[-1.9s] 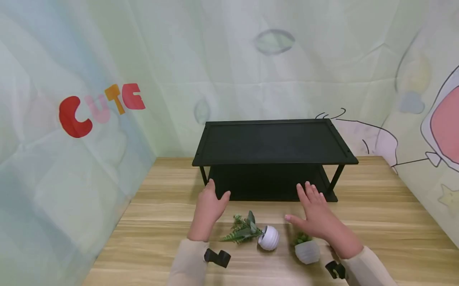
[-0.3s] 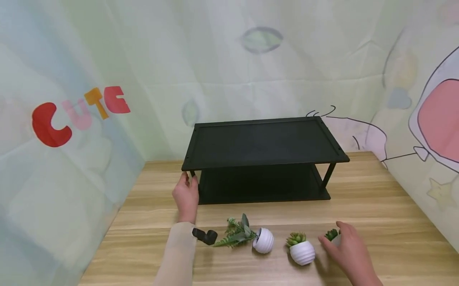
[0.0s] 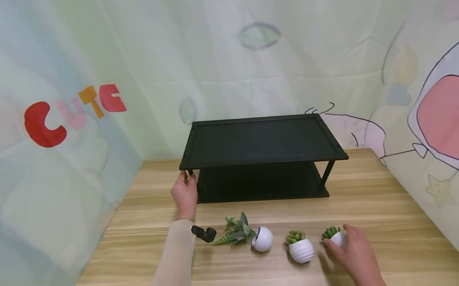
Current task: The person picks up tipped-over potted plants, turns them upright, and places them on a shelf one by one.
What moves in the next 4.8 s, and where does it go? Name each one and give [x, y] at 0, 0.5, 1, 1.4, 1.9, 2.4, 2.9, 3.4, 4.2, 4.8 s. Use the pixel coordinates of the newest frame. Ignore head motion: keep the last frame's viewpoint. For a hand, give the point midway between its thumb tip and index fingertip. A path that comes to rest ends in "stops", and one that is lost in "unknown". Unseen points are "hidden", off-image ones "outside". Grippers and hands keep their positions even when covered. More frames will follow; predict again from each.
right hand: [325, 232] [328, 236] [329, 236] [328, 236] [327, 238] [328, 238] [326, 238] [327, 238] [326, 237] [329, 242]

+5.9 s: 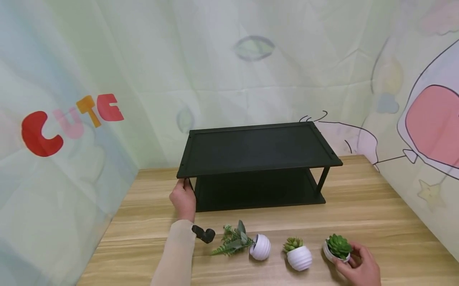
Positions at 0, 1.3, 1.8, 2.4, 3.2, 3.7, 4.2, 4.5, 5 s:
green succulent in white ribbed pot: [337, 249] [337, 234] [333, 212] [328, 184] [325, 158] [320, 151] [316, 146] stops
right hand: [329, 250] [328, 235] [324, 213] [320, 185] [316, 160] [311, 153] [307, 148] stops

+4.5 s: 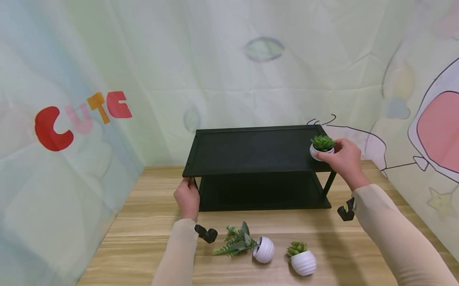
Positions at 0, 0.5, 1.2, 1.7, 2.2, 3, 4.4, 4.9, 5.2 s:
right hand: [313, 149] [311, 150] [310, 150] [319, 145] [322, 150] [316, 169] [301, 222] [295, 242] [294, 250]

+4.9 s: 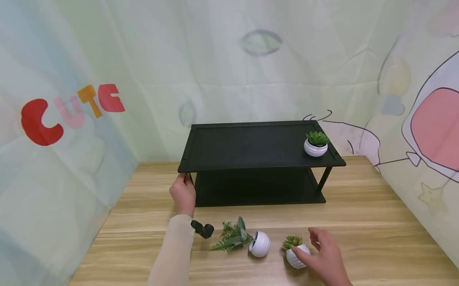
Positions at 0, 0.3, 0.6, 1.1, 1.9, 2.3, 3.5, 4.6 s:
right hand: [290, 237] [288, 244] [288, 246] [284, 246] [287, 244] [288, 241] [290, 242] [290, 245]

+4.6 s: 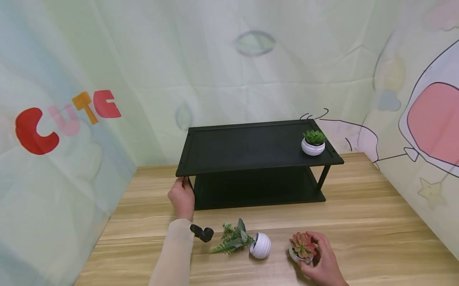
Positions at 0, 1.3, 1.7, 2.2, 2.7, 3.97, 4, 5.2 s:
red-green succulent in white ribbed pot: [303, 248] [304, 242] [303, 236] [300, 217] [294, 195] [277, 160] [276, 160] [262, 145]
right hand: [291, 245] [296, 245] [294, 239] [293, 220] [288, 198] [270, 163] [270, 162] [256, 147]

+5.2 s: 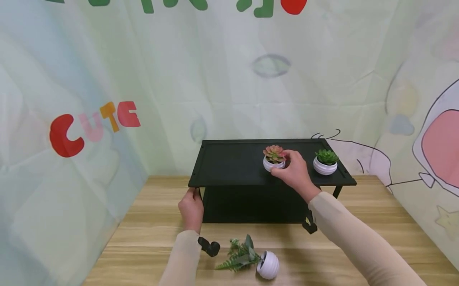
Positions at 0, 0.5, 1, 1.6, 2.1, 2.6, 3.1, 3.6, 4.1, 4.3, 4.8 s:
right hand: [268, 161] [267, 161] [267, 161] [271, 159] [273, 159] [277, 166] [276, 175] [273, 194] [270, 215] [268, 224] [263, 240]

